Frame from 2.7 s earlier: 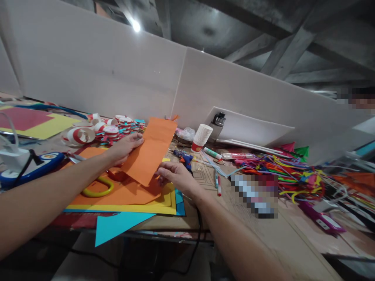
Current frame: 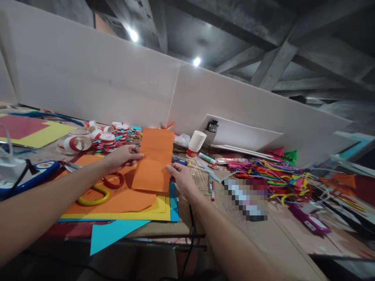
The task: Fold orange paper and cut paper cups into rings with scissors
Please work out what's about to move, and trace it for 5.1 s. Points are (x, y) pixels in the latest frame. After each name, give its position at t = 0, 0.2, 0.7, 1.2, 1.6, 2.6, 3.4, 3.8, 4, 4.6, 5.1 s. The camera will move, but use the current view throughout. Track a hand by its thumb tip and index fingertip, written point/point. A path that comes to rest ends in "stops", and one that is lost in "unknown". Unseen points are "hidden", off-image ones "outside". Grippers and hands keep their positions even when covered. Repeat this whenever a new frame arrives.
small folded orange paper: (154, 160) (153, 148) (143, 151) (141, 149) (146, 149) (145, 175) (143, 186) stops
left hand: (145, 156)/(138, 156) (144, 152)/(138, 152) (139, 142)/(146, 150) (140, 145)/(145, 145) (140, 145)/(143, 143) (141, 154)/(141, 154) (143, 169)/(148, 164) stops
right hand: (164, 166)/(164, 169) (160, 169)/(160, 170) (159, 173)/(153, 162) (152, 172)/(163, 154) (159, 169)/(159, 169) (158, 182)/(158, 165) (143, 198)/(146, 179) (143, 198)/(147, 180) unknown

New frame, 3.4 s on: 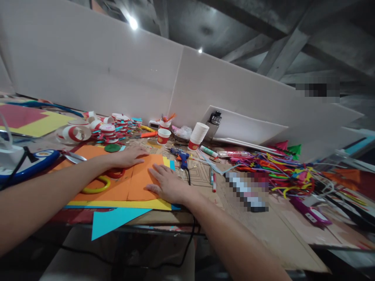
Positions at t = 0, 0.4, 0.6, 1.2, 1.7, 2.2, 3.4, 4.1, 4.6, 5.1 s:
small folded orange paper: (145, 177) (145, 177) (145, 177) (145, 177) (144, 176) (145, 172) (153, 157) (153, 153) (152, 156) (150, 160)
left hand: (144, 161)/(149, 156) (146, 161)/(149, 155) (146, 163)/(149, 156) (146, 163)/(149, 156) (145, 162)/(148, 154) (147, 165)/(151, 162) (150, 159)/(152, 161) (150, 160)/(152, 162) (146, 146)/(145, 153) (145, 146)/(137, 158)

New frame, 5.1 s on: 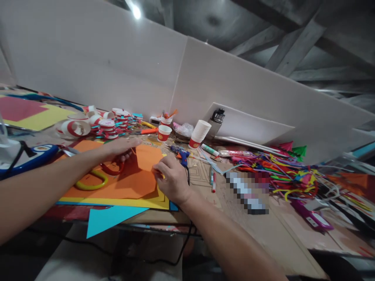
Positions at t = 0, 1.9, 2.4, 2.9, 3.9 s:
small folded orange paper: (149, 158) (148, 142) (145, 142) (142, 139) (149, 149)
left hand: (145, 143)/(136, 154) (141, 136)/(143, 130) (145, 144)/(146, 144) (139, 143)/(144, 138) (138, 133)/(140, 134)
right hand: (158, 169)/(154, 171) (159, 163)/(161, 167) (157, 165)/(160, 170) (153, 165)/(152, 164) unknown

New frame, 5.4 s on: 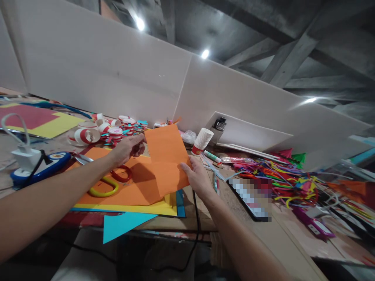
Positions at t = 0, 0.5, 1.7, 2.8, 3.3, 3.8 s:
small folded orange paper: (168, 158) (194, 152) (184, 134) (145, 151) (147, 148) hidden
left hand: (143, 134)/(145, 144) (147, 140)/(148, 147) (144, 131)/(153, 145) (142, 133)/(144, 134) (121, 117)/(122, 121) (121, 116)/(122, 120)
right hand: (181, 163)/(179, 159) (204, 158)/(202, 153) (199, 142)/(201, 133) (156, 158)/(157, 148) (159, 146)/(160, 138) unknown

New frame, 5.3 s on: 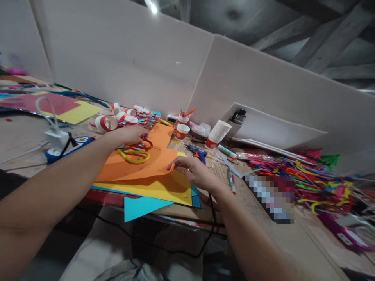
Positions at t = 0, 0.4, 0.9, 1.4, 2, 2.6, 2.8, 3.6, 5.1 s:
large orange paper sheet: (137, 165) (138, 161) (138, 162) (137, 164) (138, 165) (150, 168) (150, 164) (216, 125) (172, 115)
yellow paper sheet: (164, 185) (164, 185) (164, 185) (166, 171) (168, 173) (187, 176) (192, 170) (304, 143) (180, 168)
left hand: (141, 141)/(145, 140) (140, 140)/(144, 140) (157, 141)/(159, 141) (161, 164)/(164, 160) (165, 145)/(167, 152) (160, 158)/(166, 151) (159, 155)/(165, 150) (156, 146)/(159, 144) (158, 124)/(162, 118)
right hand: (177, 167)/(169, 169) (180, 158)/(174, 158) (182, 154)/(175, 152) (188, 148)/(183, 146) (187, 160)/(182, 149) (187, 160)/(182, 160) (189, 155)/(184, 157) (266, 128)/(260, 127) (195, 146)/(196, 145)

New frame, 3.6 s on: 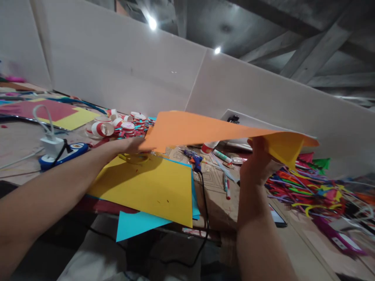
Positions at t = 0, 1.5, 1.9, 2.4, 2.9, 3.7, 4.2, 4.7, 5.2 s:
large orange paper sheet: (208, 131) (167, 122) (170, 123) (159, 126) (153, 130) (183, 118) (219, 108) (176, 118) (157, 132)
yellow paper sheet: (281, 148) (172, 173) (170, 172) (156, 170) (138, 124) (158, 145) (151, 137) (147, 133) (167, 90)
left hand: (151, 151)/(154, 150) (153, 130)/(157, 124) (152, 127)/(156, 123) (148, 122)/(149, 119) (152, 124)/(153, 123) (151, 123)/(153, 122) (139, 116)/(139, 113) (146, 119)/(152, 115) (146, 113)/(152, 113)
right hand: (254, 134)/(249, 133) (188, 151)/(190, 150) (192, 150)/(189, 151) (178, 157)/(192, 135) (159, 168)/(158, 145) (197, 142)/(197, 137) (224, 138)/(225, 132) (173, 164)/(161, 146) (165, 169)/(156, 154)

